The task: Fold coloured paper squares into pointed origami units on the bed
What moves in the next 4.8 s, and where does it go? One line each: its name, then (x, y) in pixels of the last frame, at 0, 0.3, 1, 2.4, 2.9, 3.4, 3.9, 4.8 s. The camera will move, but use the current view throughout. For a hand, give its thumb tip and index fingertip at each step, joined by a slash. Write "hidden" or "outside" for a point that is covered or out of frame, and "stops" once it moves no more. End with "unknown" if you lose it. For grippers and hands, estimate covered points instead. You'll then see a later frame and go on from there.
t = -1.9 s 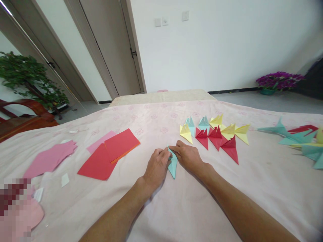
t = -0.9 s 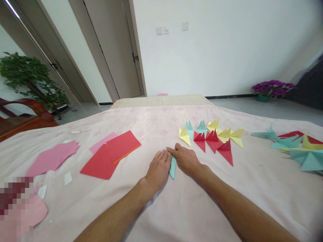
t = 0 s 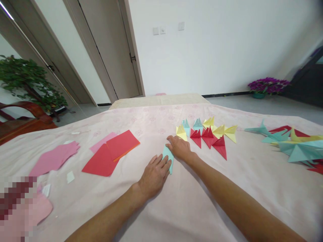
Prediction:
left hand: (169, 171)/(173, 162) (170, 173)/(174, 164) (165, 156)/(170, 150) (167, 168)/(169, 164) (167, 166)/(167, 164) (163, 162)/(164, 164) (163, 160)/(161, 162) (164, 162)/(166, 158)
right hand: (168, 143)/(169, 139) (172, 154)/(175, 151) (170, 161)/(174, 153) (178, 162)/(171, 161) (177, 160)/(170, 161) (174, 158)/(172, 161) (171, 155)/(173, 159) (170, 158)/(168, 158)

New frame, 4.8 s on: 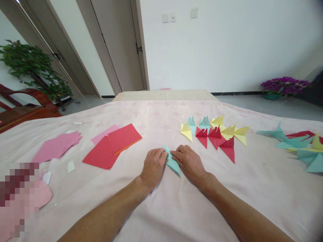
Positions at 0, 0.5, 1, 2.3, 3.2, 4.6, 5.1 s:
left hand: (167, 159)/(169, 156) (166, 160)/(167, 150) (166, 159)/(166, 149) (166, 158)/(170, 150) (167, 162)/(167, 146) (170, 162)/(171, 150) (169, 155)/(164, 153)
right hand: (173, 157)/(171, 156) (174, 155)/(168, 151) (173, 151)/(166, 148) (174, 150)/(167, 143) (170, 160)/(172, 152) (173, 170)/(174, 152) (178, 167)/(177, 160)

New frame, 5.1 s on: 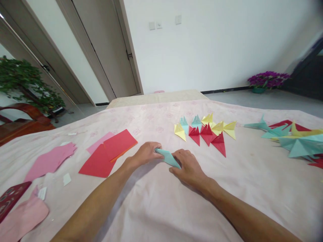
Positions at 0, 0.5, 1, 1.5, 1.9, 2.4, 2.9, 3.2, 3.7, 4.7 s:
light blue origami paper: (168, 158) (173, 156) (172, 154) (166, 146) (162, 145) (162, 146) (167, 146) (168, 146) (167, 147) (165, 148)
left hand: (164, 156)/(159, 155) (169, 155)/(167, 156) (170, 156)/(166, 163) (165, 151)/(164, 152) (163, 150)/(161, 151) (166, 150)/(163, 152) (161, 151)/(164, 151) (163, 154)/(165, 154) (165, 153)/(162, 155) (163, 150)/(159, 154)
right hand: (173, 166)/(172, 161) (178, 156)/(173, 156) (176, 154)/(177, 158) (178, 150)/(179, 147) (168, 149)/(171, 150) (165, 150)/(166, 151) (170, 146)/(170, 150) (169, 147)/(168, 151) (166, 150)/(167, 152) (170, 151)/(167, 153)

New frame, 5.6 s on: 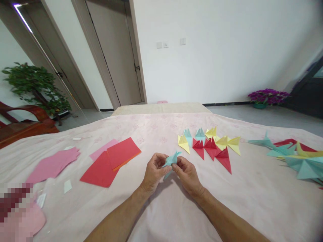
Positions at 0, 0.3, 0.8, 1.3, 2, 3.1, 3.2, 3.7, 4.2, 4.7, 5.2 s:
light blue origami paper: (171, 162) (170, 161) (171, 166) (171, 173) (174, 182) (167, 161) (167, 163) (165, 161) (171, 160) (173, 159) (177, 155)
left hand: (172, 167)/(166, 160) (169, 163)/(163, 154) (173, 166)/(170, 167) (171, 170)/(170, 171) (174, 179)/(173, 178) (167, 166)/(166, 166) (165, 167)/(165, 168) (166, 163)/(165, 157) (169, 155)/(170, 158) (172, 156)/(172, 157) (173, 158)/(174, 157)
right hand: (172, 164)/(171, 165) (172, 166)/(170, 165) (177, 162)/(173, 159) (174, 161)/(174, 162) (180, 156)/(179, 168) (173, 160)/(176, 149) (170, 164)/(172, 149) (171, 162)/(169, 163) (172, 159)/(174, 161) (176, 155)/(177, 161) (177, 156)/(178, 152)

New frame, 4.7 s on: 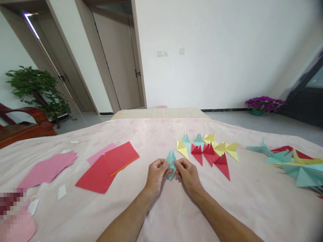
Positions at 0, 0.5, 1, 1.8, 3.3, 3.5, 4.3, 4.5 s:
light blue origami paper: (171, 165) (175, 161) (176, 165) (169, 164) (164, 169) stops
left hand: (170, 161)/(170, 162) (171, 163)/(172, 162) (174, 166)/(174, 166) (169, 160)/(169, 163) (160, 165)/(160, 160) (159, 166)/(162, 164) (160, 166)/(160, 168) (160, 165)/(159, 167)
right hand: (174, 161)/(175, 167) (175, 161)/(176, 158) (177, 160)/(176, 162) (172, 161)/(172, 165) (169, 171)/(162, 168) (169, 171)/(162, 168) (169, 166)/(170, 168) (169, 165)/(171, 167)

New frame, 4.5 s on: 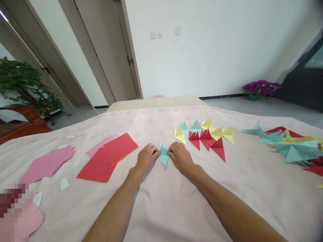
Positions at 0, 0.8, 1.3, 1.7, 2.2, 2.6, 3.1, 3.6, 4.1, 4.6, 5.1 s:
light blue origami paper: (164, 156) (164, 155) (164, 157) (164, 156) (164, 158) (164, 161) (169, 143) (164, 156) (166, 153) stops
left hand: (159, 152)/(158, 154) (160, 149)/(158, 153) (162, 151)/(167, 147) (162, 151)/(165, 142) (163, 153)/(170, 149) (160, 160)/(158, 155) (166, 145)/(162, 146) (162, 154)/(163, 156) (163, 159)/(165, 158) (164, 152)/(160, 155) (164, 151)/(160, 153)
right hand: (168, 152)/(170, 154) (168, 150)/(170, 152) (168, 150)/(170, 151) (168, 151)/(173, 150) (174, 148)/(175, 147) (180, 148)/(176, 143) (171, 148)/(170, 144) (170, 153)/(167, 155) (169, 158)/(168, 160) (169, 152)/(172, 157) (170, 151)/(172, 154)

